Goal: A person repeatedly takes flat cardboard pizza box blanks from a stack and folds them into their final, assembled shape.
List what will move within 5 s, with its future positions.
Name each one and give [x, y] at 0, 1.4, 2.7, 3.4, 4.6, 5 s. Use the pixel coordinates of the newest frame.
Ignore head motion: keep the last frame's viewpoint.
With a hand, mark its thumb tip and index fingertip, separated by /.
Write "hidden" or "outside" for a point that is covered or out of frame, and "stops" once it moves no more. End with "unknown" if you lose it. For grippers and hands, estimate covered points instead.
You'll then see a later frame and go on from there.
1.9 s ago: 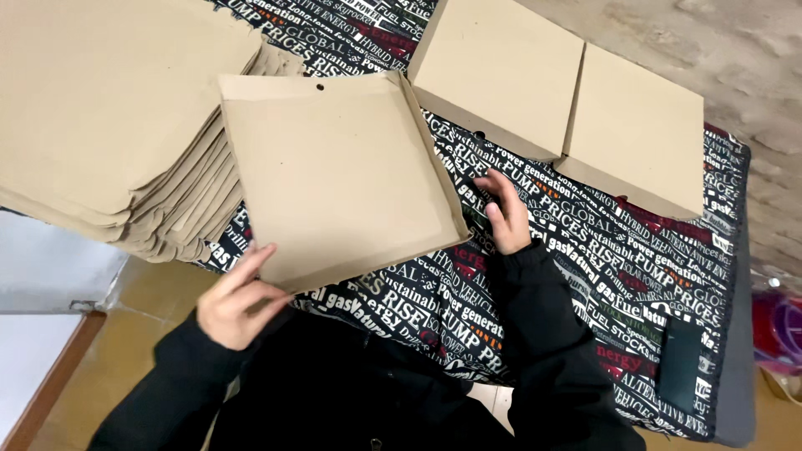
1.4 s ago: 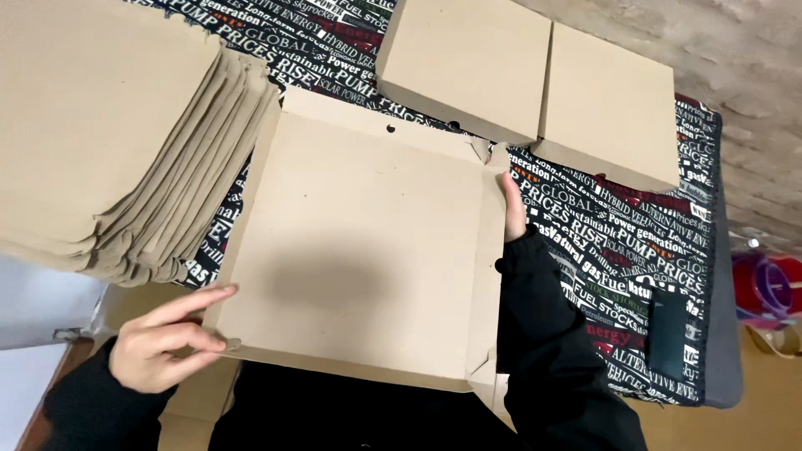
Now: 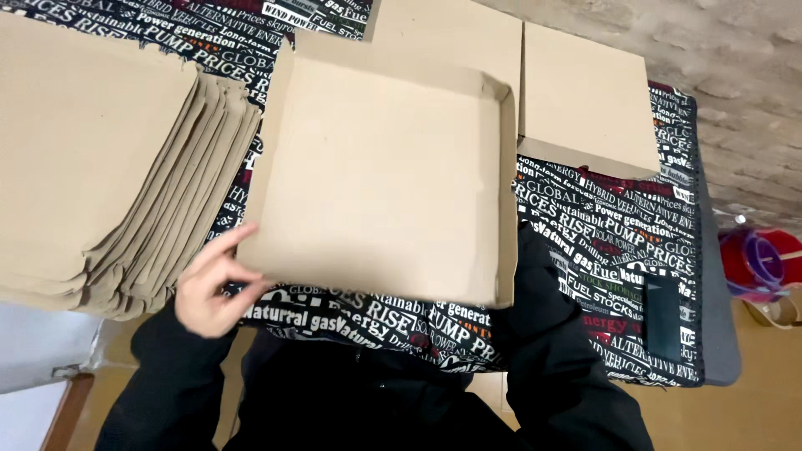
cardboard pizza box lid with vent hole: [386, 175] [425, 67] stops
cardboard pizza box base: [75, 150] outside [189, 230] [222, 211] [221, 189] [228, 211]
left hand: [270, 276]/[259, 273] [101, 249]/[73, 226] [233, 344]/[243, 328] [243, 342]/[243, 335] [224, 312]/[210, 316] [281, 348]/[290, 321]
right hand: [463, 182]/[445, 178] [448, 201]/[447, 197] [416, 227]/[429, 184] [394, 230]/[401, 225] [427, 206]/[421, 180] [402, 228]/[394, 204]

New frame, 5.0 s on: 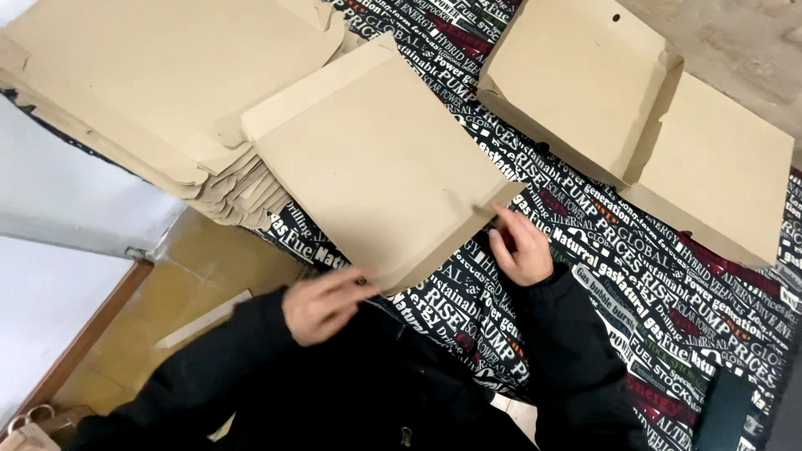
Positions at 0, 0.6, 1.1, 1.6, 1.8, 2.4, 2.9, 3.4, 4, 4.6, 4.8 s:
cardboard pizza box lid with vent hole: [580, 85] [580, 85] [580, 85] [580, 85] [580, 85] [584, 79] [620, 121] [648, 142] [796, 210] [562, 187] [533, 215]
cardboard pizza box base: [378, 163] [386, 171] [390, 172] [386, 181] [387, 181] [386, 182] [374, 197] [371, 183] [485, 167] hidden hidden
left hand: [354, 302]/[370, 281] [261, 154]/[261, 145] [270, 158]/[276, 138] [274, 205]/[282, 170] [263, 214]/[268, 189] [259, 213]/[254, 217] [241, 235]/[243, 230] [235, 229]/[241, 226] [384, 219]/[373, 225] [405, 252]/[397, 247] [399, 254]/[402, 244]
right hand: [491, 232]/[492, 207] [469, 245]/[465, 232] [466, 243]/[464, 233] [471, 239]/[470, 229] [512, 218]/[516, 198] [626, 186]/[621, 189] [667, 223]/[654, 243] [722, 234]/[710, 216] outside [440, 229]/[458, 189] [407, 254]/[410, 227]

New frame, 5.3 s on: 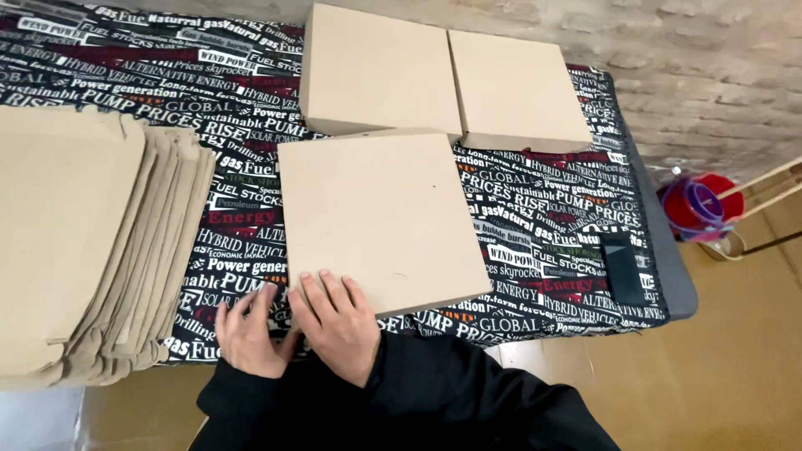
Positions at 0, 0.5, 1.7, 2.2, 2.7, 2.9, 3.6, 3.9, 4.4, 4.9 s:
cardboard pizza box lid with vent hole: [381, 222] [385, 226] [352, 265] [362, 238] [345, 208] [363, 172] [512, 86] [530, 77] [533, 75] [497, 87]
left hand: [301, 319]/[271, 288] [326, 330]/[282, 269] [273, 363]/[231, 306] [264, 328]/[226, 290] [242, 296]/[219, 262] [380, 290]/[303, 251] [438, 110]/[421, 77] [469, 107]/[444, 76] [495, 135]/[489, 116] [347, 182]/[329, 171]
right hand: [300, 306]/[293, 291] [441, 283]/[478, 244] [447, 178]/[450, 190] [468, 167]/[468, 152] [465, 171]/[460, 173] [489, 167]/[478, 169] [429, 186]/[428, 178] [421, 192]/[422, 181] [417, 205]/[420, 189] [422, 197]/[422, 187]

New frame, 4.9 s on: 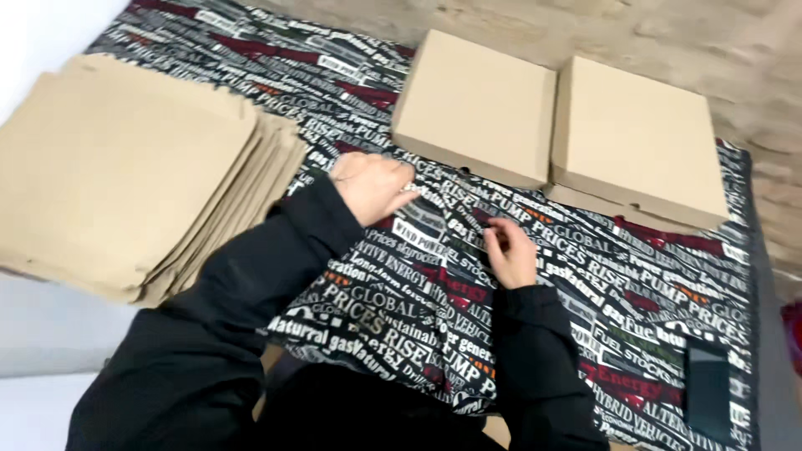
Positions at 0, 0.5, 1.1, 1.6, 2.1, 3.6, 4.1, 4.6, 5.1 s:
cardboard pizza box base: [115, 169] [67, 184] [58, 186] [70, 181] [59, 211] [284, 226] [297, 217] [296, 229] [257, 248]
left hand: [414, 197]/[400, 183] [144, 287]/[131, 273] [132, 281]/[144, 270] [122, 275]/[123, 275] [162, 293]/[171, 285] [270, 329]/[267, 330] [290, 328]/[283, 322] [239, 343]/[249, 335] [162, 357]/[147, 344]
right hand: [487, 231]/[490, 221] [496, 231]/[496, 223] [497, 228]/[495, 223] [494, 232]/[493, 227] [489, 234]/[489, 224] [384, 276]/[400, 268] [409, 247]/[410, 235] [447, 230]/[428, 219] [417, 278]/[401, 277]

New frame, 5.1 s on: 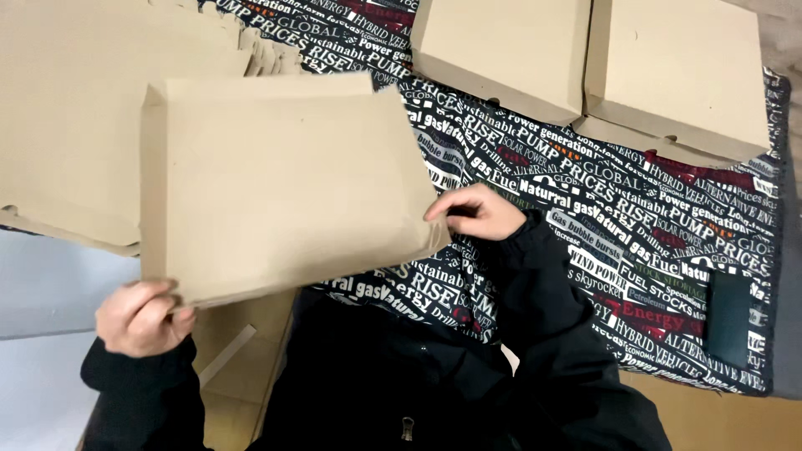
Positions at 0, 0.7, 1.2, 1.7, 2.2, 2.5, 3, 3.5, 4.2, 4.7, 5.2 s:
cardboard pizza box base: [286, 185] [347, 109] [344, 111] [351, 121] [385, 161] [381, 161] [419, 202] [428, 193] [470, 175] [461, 178] [461, 178]
cardboard pizza box lid with vent hole: [81, 106] [81, 106] [81, 106] [81, 106] [81, 106] [81, 106] [81, 106] [81, 106] [81, 106] [26, 141] outside
left hand: [188, 306]/[170, 294] [370, 239]/[352, 209] [418, 235]/[407, 239] [421, 232]/[410, 232] [368, 298]/[361, 290] [369, 301]/[352, 293] [398, 337]/[390, 328] [334, 216]/[342, 204] [377, 225]/[377, 210] [145, 208]/[141, 214] [197, 259]/[199, 258]
right hand: [445, 218]/[429, 218] [430, 198]/[427, 196] [424, 202]/[424, 200] [432, 191]/[422, 180] [545, 126]/[507, 119] [552, 137]/[490, 123] [553, 217]/[537, 195] [546, 203]/[540, 187] [524, 275]/[532, 256] [458, 287]/[458, 276] [282, 258]/[261, 218]

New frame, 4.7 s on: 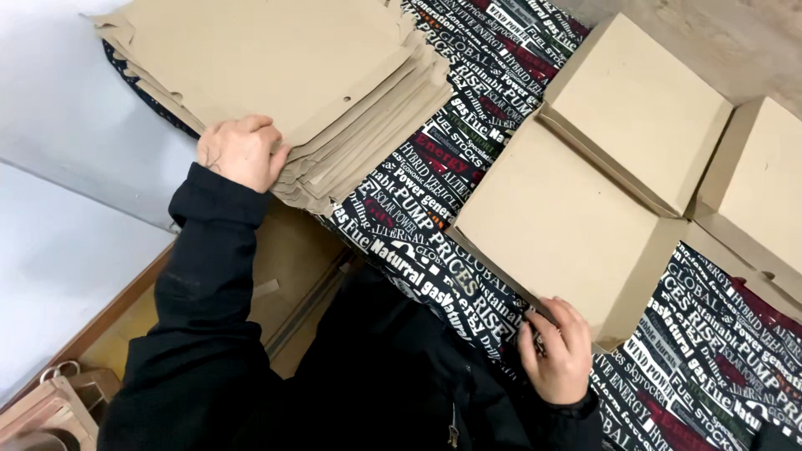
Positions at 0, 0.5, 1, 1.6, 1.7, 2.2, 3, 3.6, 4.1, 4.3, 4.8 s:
cardboard pizza box lid with vent hole: [257, 53] [295, 92] [314, 114] [318, 111] [317, 112] [330, 106] [396, 139] [598, 313] [577, 313] [576, 309] [599, 302]
left hand: [284, 140]/[276, 145] [328, 200]/[325, 199] [320, 246]/[306, 234] [328, 233]/[315, 234] [332, 227]/[314, 229] [353, 231]/[336, 211] [294, 249]/[269, 262] [377, 359]/[369, 352] [374, 346]/[365, 338] [378, 344]/[366, 337] [397, 330]/[391, 322]
right hand: [526, 323]/[531, 313] [391, 229]/[392, 188] [375, 204]/[378, 192] [379, 198]/[385, 196] [375, 203]/[379, 200] [368, 208]/[372, 206] [517, 254]/[513, 231] [774, 317]/[760, 261] [753, 293]/[721, 261] [744, 285]/[707, 253] [764, 321]/[716, 296]

